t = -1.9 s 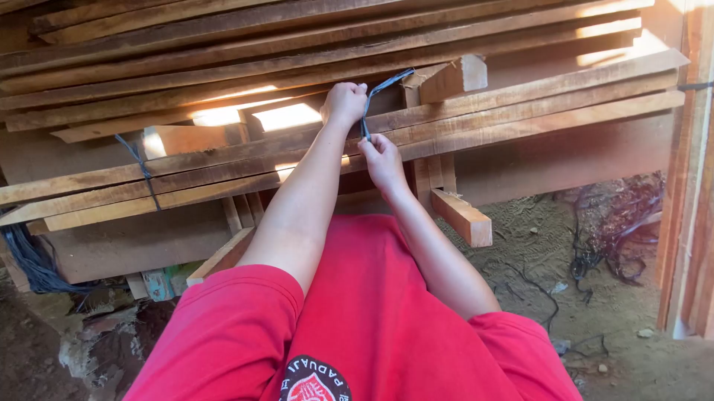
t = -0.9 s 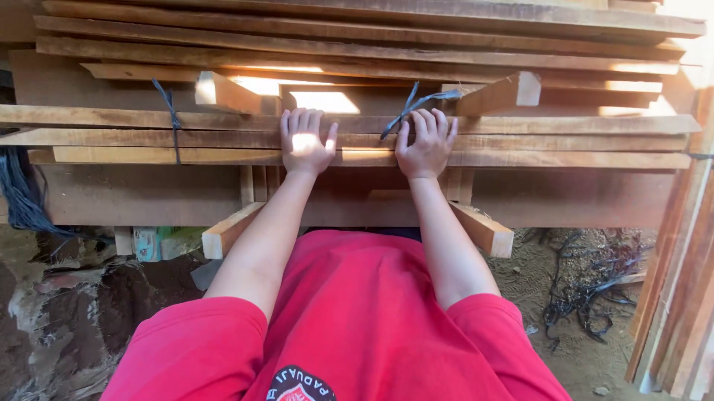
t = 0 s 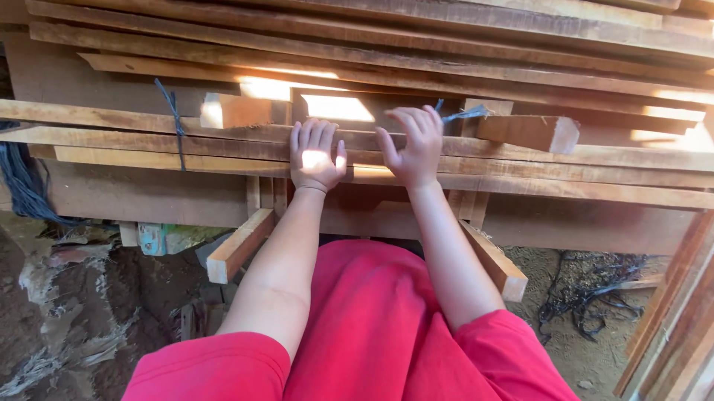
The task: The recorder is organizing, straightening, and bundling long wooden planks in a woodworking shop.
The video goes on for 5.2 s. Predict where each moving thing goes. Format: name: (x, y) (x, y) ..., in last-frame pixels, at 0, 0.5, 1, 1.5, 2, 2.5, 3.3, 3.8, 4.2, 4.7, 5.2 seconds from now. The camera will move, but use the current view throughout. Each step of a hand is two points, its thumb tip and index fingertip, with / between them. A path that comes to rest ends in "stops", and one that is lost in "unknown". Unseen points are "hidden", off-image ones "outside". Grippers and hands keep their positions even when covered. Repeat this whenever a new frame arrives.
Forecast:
tied bundle of wooden planks: (368, 156) (362, 154) (360, 158) (356, 182) (351, 184) (354, 186) (349, 189) (357, 198) (354, 198) (345, 205) (351, 203)
left hand: (343, 144)/(336, 127) (333, 140)/(334, 122) (336, 140)/(332, 129) (330, 208)/(328, 159) (315, 204)/(324, 173) (336, 226)/(329, 227) (295, 195)/(308, 190) (311, 205)/(323, 200) (313, 200)/(326, 196) (294, 195)/(320, 195) (303, 187)/(324, 193)
right hand: (375, 129)/(386, 114) (339, 153)/(359, 139) (336, 163)/(357, 142) (344, 210)/(357, 175) (358, 218)/(359, 176) (358, 215)/(364, 178) (361, 220)/(366, 186) (369, 232)/(374, 191) (366, 235)/(372, 193) (322, 198)/(350, 195) (330, 193)/(358, 194)

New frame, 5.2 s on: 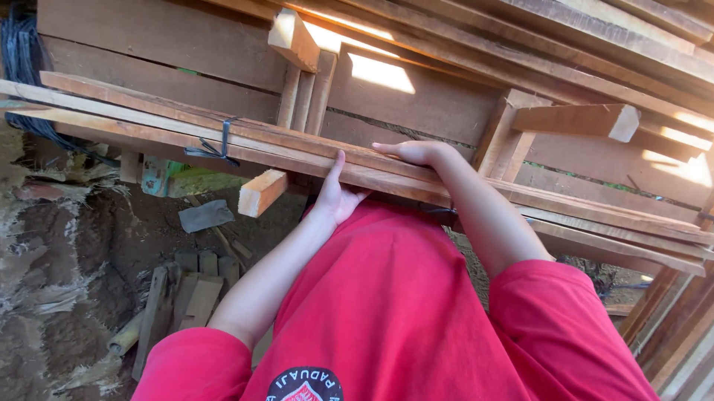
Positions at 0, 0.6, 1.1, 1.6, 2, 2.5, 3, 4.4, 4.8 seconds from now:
tied bundle of wooden planks: (379, 173) (391, 174) (392, 179) (386, 170) (384, 172) (392, 176) (386, 182) (395, 152) (396, 145)
left hand: (339, 145)/(351, 160) (337, 146)/(348, 162) (333, 150)/(348, 164) (332, 154)/(345, 164) (334, 158)/(345, 164) (336, 159)/(347, 166) (325, 162)/(341, 169) (331, 144)/(331, 154) (344, 117)/(343, 141)
right hand: (370, 150)/(390, 162) (400, 159)/(422, 166) (408, 159)/(416, 155) (397, 195)/(408, 157) (397, 199)/(407, 159) (414, 199)/(423, 166) (401, 210)/(412, 163) (394, 173)/(411, 137) (403, 149)/(415, 129)

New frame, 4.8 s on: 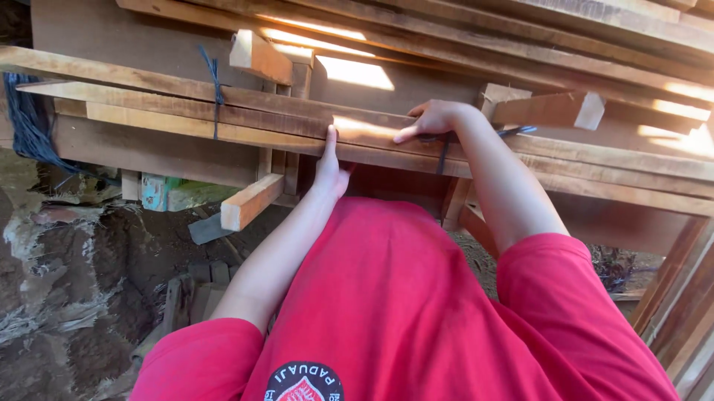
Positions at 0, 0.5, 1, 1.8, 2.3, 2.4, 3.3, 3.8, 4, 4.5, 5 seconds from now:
tied bundle of wooden planks: (390, 141) (382, 127) (389, 132) (397, 133) (394, 129) (399, 127) (521, 155) (628, 243) (663, 261) outside outside
left hand: (337, 116)/(339, 141) (298, 114)/(319, 118) (299, 121)/(316, 124) (279, 116)/(300, 126) (271, 110)/(287, 128) (272, 108)/(288, 125) (298, 95)/(350, 38) (551, 146)/(556, 120) (634, 166)/(607, 147) outside outside
right hand: (397, 144)/(409, 125) (407, 168)/(401, 103) (422, 167)/(415, 107) (425, 139)/(441, 122) (421, 136)/(431, 127) (420, 134)/(432, 128) unknown

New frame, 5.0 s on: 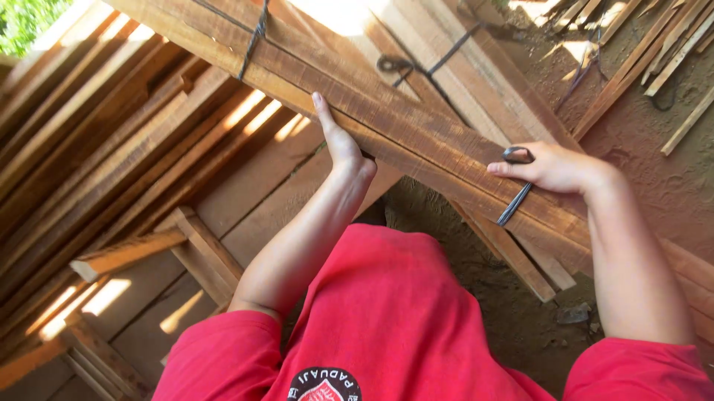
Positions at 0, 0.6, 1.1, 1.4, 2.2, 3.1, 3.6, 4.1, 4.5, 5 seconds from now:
tied bundle of wooden planks: (452, 156) (416, 101) (411, 43) outside outside outside outside outside outside outside
left hand: (316, 100)/(340, 97) (291, 4)/(326, 30) outside outside outside outside outside outside outside outside
right hand: (492, 170)/(512, 178) (450, 124)/(461, 138) (444, 53)/(455, 69) outside/(472, 13) (453, 7)/outside (461, 40)/outside (467, 32)/outside (477, 20)/outside (489, 11)/outside (472, 8)/outside

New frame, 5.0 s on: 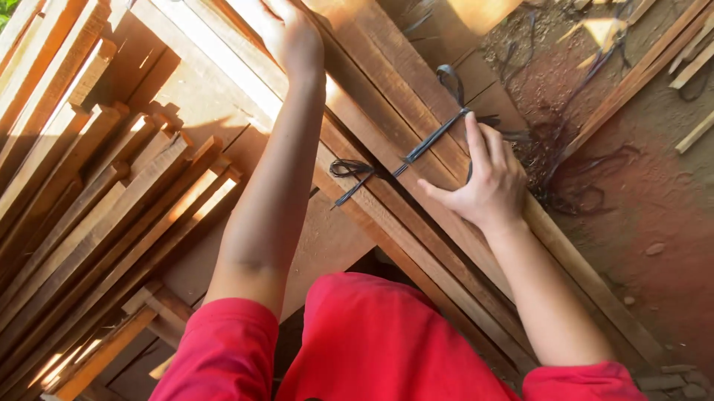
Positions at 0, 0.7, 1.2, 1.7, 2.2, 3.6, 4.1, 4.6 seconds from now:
tied bundle of wooden planks: (396, 111) (395, 112) (396, 111) (417, 106) stops
left hand: (291, 6)/(305, 17) (310, 28)/(300, 15) (331, 70)/(321, 68) (307, 174)/(286, 155) (244, 306)/(216, 299) outside outside outside
right hand: (422, 176)/(473, 107) (419, 136)/(441, 143) (414, 144)/(430, 136) (398, 176)/(412, 149) (326, 306)/(322, 286) (151, 400)/(149, 386) outside/(144, 390) outside/(143, 390)

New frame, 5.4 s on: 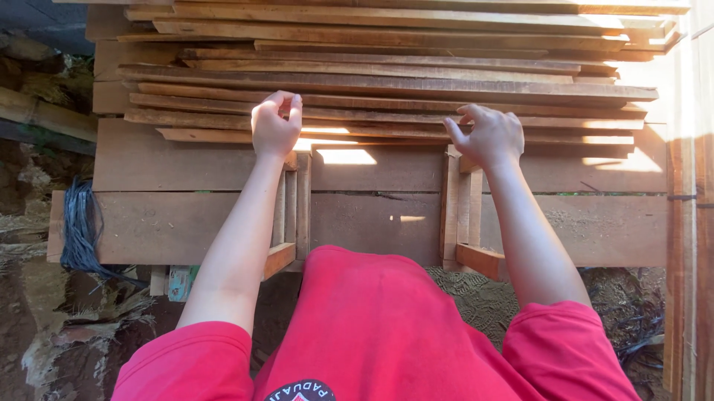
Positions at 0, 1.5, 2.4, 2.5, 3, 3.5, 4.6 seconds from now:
long wooden plank: hidden outside (381, 64) (382, 68) (382, 114) (386, 128) (366, 178)
left hand: (295, 98)/(300, 105) (333, 16)/outside (335, 77)/(331, 66) (345, 91)/(337, 84) (336, 122)/(333, 109) (341, 143)/(332, 126) (341, 187)/(340, 171)
right hand: (450, 124)/(462, 114) (425, 12)/outside (411, 81)/(430, 71) (412, 90)/(429, 83) (424, 111)/(426, 105) (444, 141)/(449, 124) (400, 189)/(402, 177)

